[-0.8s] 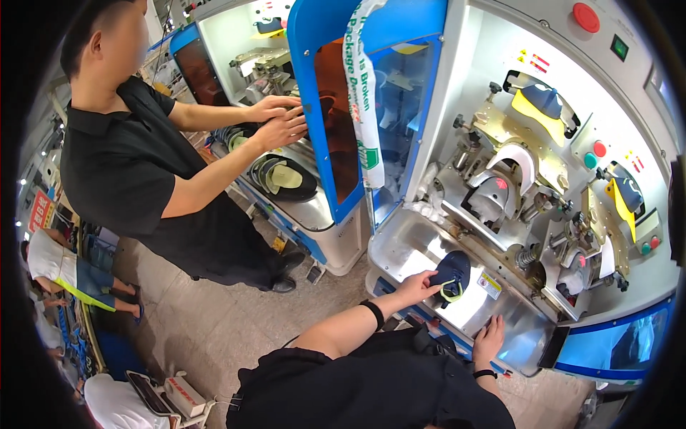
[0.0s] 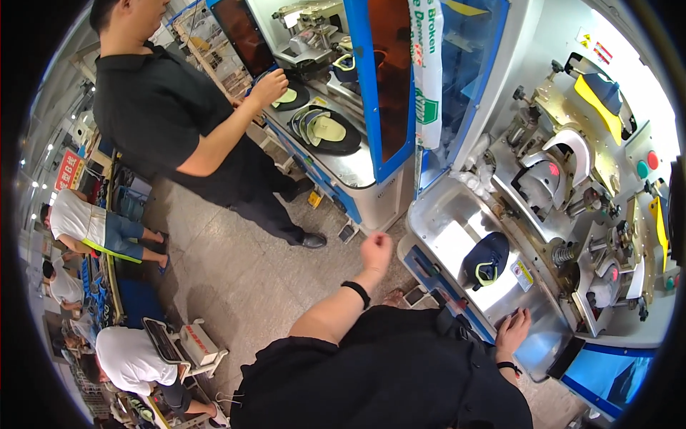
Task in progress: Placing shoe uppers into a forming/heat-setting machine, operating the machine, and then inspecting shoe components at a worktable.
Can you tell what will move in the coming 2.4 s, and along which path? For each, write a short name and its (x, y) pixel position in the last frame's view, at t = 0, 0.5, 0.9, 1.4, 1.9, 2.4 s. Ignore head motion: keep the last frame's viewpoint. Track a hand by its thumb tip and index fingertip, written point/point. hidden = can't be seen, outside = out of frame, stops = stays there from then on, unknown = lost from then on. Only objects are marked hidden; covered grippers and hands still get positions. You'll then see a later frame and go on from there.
black shoe upper with light green lining: (331, 131) (331, 131) (334, 131) (322, 145) (325, 163) (324, 135)
left hand: (386, 235)/(385, 235) (305, 135)/(297, 133) (313, 140)/(305, 137) (318, 178)/(303, 164) (318, 177)/(303, 171) (320, 146)/(298, 131)

